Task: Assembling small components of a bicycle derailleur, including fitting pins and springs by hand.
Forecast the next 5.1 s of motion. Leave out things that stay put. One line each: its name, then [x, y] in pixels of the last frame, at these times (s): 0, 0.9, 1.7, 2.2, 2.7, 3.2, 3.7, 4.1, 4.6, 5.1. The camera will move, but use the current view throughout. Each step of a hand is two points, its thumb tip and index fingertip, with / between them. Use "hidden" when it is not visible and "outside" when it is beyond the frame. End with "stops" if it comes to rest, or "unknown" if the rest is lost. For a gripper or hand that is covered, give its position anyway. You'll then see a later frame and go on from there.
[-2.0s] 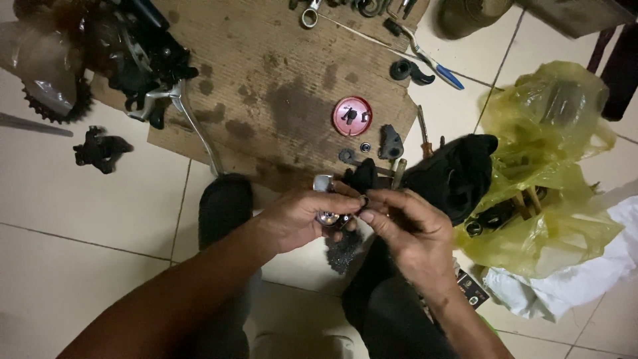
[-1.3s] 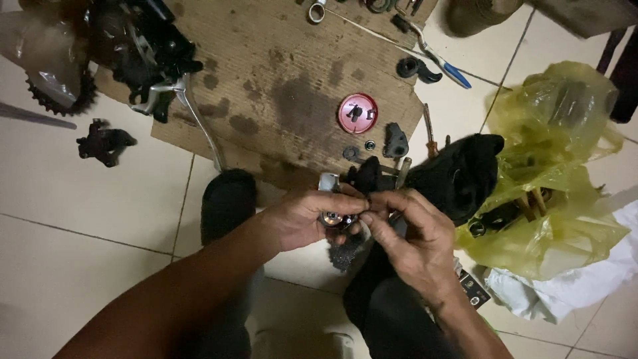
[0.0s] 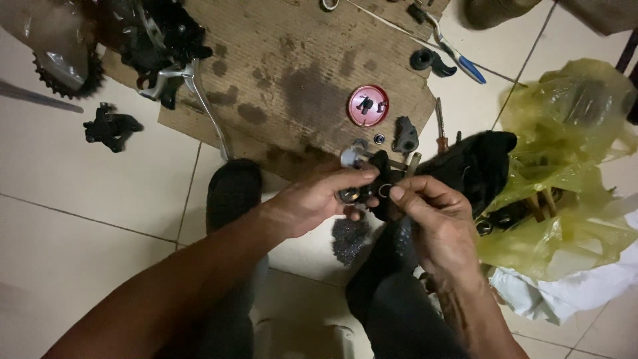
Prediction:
shifter mechanism with silver lever: [354, 184] [350, 185] [317, 161] [321, 149] stops
thin metal ring spring: [385, 190] [390, 186] [410, 161] [422, 177] [439, 187] [450, 188] [451, 178] [442, 174] [435, 174] [426, 178]
small dark metal bushing: [379, 139] [379, 139] [379, 139] [379, 139] [394, 144] [412, 151] [436, 160] [417, 155] [413, 157] [416, 168]
left hand: [374, 173]/[384, 176] [351, 177]/[351, 182] [317, 155]/[315, 154] [335, 151]/[327, 152] [395, 142]/[383, 142] [417, 140]/[417, 128] [430, 156]/[445, 149] [413, 142]/[428, 150] [405, 150]/[415, 144] [415, 172]/[424, 146]
right hand: [391, 189]/[393, 190] [393, 184]/[396, 183] [410, 164]/[409, 165] [427, 177]/[426, 177] [446, 188]/[446, 187] [457, 190]/[456, 190] [460, 180]/[454, 179] [449, 178]/[446, 181] [442, 176]/[439, 179] [434, 178]/[433, 179]

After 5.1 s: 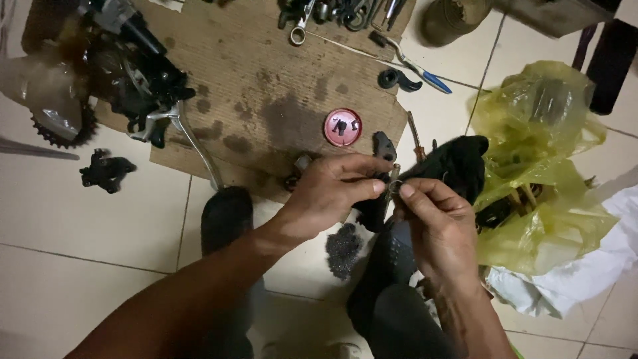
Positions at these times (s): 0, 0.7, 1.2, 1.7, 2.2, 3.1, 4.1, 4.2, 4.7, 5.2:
thin metal ring spring: [396, 187] [391, 186] [388, 186] [386, 189] [387, 187] [386, 191] hidden hidden [309, 224] [308, 221]
small dark metal bushing: [385, 179] [386, 184] [385, 187] [382, 189] [384, 187] [386, 189] [316, 157] [304, 163] [307, 224] [306, 221]
left hand: [385, 183]/[391, 158] [392, 187]/[397, 164] [384, 181]/[392, 167] [375, 184]/[389, 172] [375, 185]/[386, 167] [379, 186]/[387, 173] [309, 157]/[320, 150] [296, 159]/[306, 155] [304, 223]/[306, 216] [303, 217]/[308, 211]
right hand: [403, 186]/[402, 187] [394, 185]/[396, 184] [390, 189]/[391, 191] [389, 192]/[391, 192] [390, 189]/[391, 189] [384, 199]/[398, 192] [371, 194]/[375, 180] [361, 191]/[362, 180] [312, 226]/[311, 212] [306, 226]/[307, 212]

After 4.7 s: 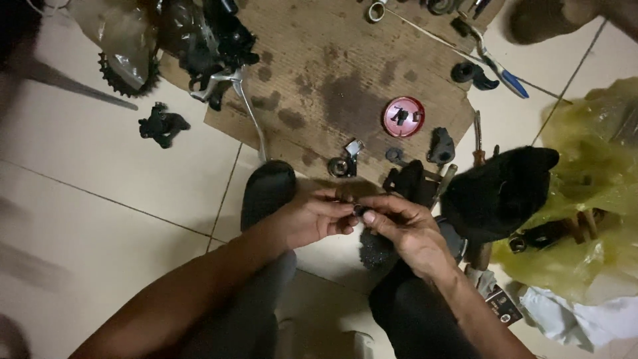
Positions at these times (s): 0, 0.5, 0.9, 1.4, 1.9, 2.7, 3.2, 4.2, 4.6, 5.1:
shifter mechanism with silver lever: [345, 161] [345, 161] [345, 161] [345, 161] [358, 163] [362, 174] [371, 188] [350, 169] stops
thin metal ring spring: [359, 210] [359, 207] [375, 200] [383, 196] [400, 192] [419, 185] [409, 191] [367, 188] [375, 187] [373, 185]
small dark metal bushing: [359, 210] [359, 207] [375, 202] [384, 198] [400, 195] [419, 188] [409, 194] [367, 189] [375, 189] [373, 186]
left hand: [353, 208]/[355, 202] [354, 203]/[359, 197] [338, 192]/[331, 169] [342, 185]/[339, 151] [354, 181]/[356, 152] [368, 199]/[364, 165] [374, 216]/[373, 177] [349, 169]/[347, 157] stops
right hand: [365, 213]/[363, 199] [358, 212]/[360, 198] [376, 205]/[375, 194] [386, 203]/[385, 193] [403, 199]/[404, 187] [421, 190]/[422, 180] [413, 197]/[412, 186] [368, 194]/[369, 185] [376, 194]/[378, 185] [370, 190]/[371, 182]

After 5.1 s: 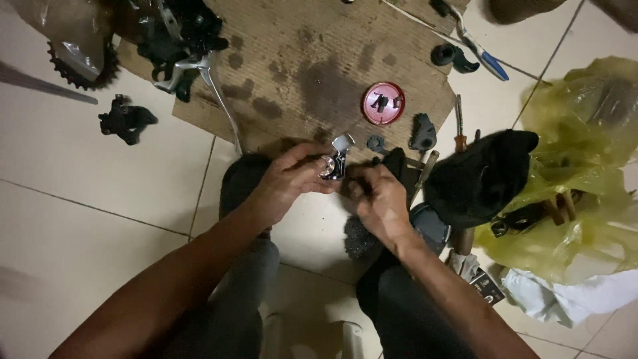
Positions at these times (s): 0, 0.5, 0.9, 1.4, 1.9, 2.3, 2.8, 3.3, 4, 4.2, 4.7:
shifter mechanism with silver lever: [334, 162] [335, 160] [342, 154] [354, 145] [372, 151] [376, 156] [381, 158] stops
grey ratchet disc: [375, 143] [375, 143] [383, 146] [397, 153] [401, 160] [396, 162] [376, 166] [374, 162] stops
left hand: [327, 160]/[331, 147] [326, 158]/[331, 146] [329, 145]/[340, 140] [339, 138]/[348, 130] [358, 144]/[367, 138] [363, 148]/[370, 141] [368, 154]/[373, 142] [369, 156]/[372, 143] [371, 170]/[377, 147] [373, 168]/[379, 146] [364, 166]/[374, 146]
right hand: [353, 181]/[354, 172] [373, 161]/[380, 155] [381, 151]/[383, 144] [403, 162]/[406, 150] [408, 166]/[411, 159] [407, 166]/[411, 154] [389, 165]/[391, 155] [382, 167]/[385, 159] [373, 175]/[381, 170] [372, 173]/[379, 166] [369, 177]/[377, 170]

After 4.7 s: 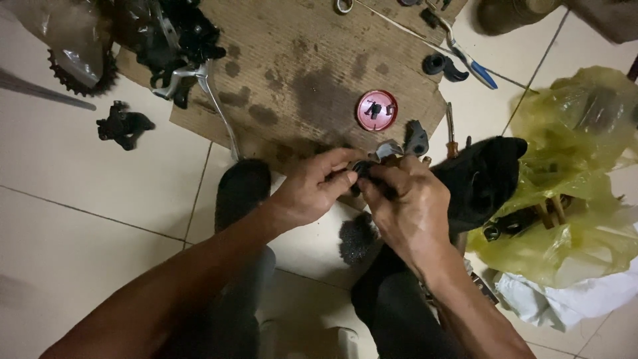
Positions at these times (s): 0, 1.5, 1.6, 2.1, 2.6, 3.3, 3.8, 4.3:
shifter mechanism with silver lever: [372, 165] [366, 161] [366, 162] [369, 165] [368, 161] [350, 144] [345, 151] [339, 145]
grey ratchet disc: [362, 169] [358, 168] [359, 170] [359, 171] [361, 168] [344, 152] [337, 156] [333, 151]
left hand: [356, 170]/[365, 150] [353, 165]/[364, 149] [352, 168]/[364, 152] [353, 170]/[362, 156] [359, 167]/[366, 151] [341, 150]/[345, 133] [347, 164]/[346, 143] [338, 159]/[341, 135]
right hand: [360, 181]/[367, 173] [359, 179]/[367, 161] [357, 181]/[364, 165] [353, 181]/[361, 172] [355, 181]/[364, 169] [378, 184]/[387, 171] [358, 191]/[365, 183] [355, 186]/[361, 179]

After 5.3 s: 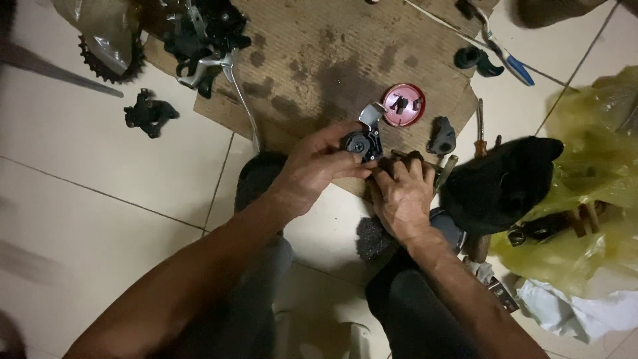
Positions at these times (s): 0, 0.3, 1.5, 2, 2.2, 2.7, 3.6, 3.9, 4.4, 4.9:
shifter mechanism with silver lever: [364, 139] [364, 139] [367, 141] [377, 144] [386, 148] [390, 149] [393, 150] [395, 152] [391, 157] [394, 148]
small dark metal bushing: hidden hidden [408, 166] [405, 171] [393, 167] [387, 161] hidden hidden hidden hidden
grey ratchet disc: [358, 146] [358, 146] [360, 147] [371, 150] [379, 156] [382, 157] [387, 159] [389, 161] [386, 166] [389, 157]
left hand: [358, 155]/[363, 127] [359, 155]/[363, 127] [363, 156]/[367, 130] [358, 138]/[373, 127] [368, 144]/[382, 134] [376, 150]/[386, 133] [377, 159]/[385, 139] [377, 164]/[384, 141] [376, 167]/[382, 145] [382, 160]/[387, 133]
right hand: [371, 183]/[377, 177] [371, 184]/[379, 179] [401, 176]/[415, 160] [405, 181]/[423, 164] [393, 174]/[406, 156] [385, 168]/[398, 150] [392, 166]/[397, 158] [394, 170]/[404, 164] [386, 175]/[394, 166] [390, 164]/[401, 158]

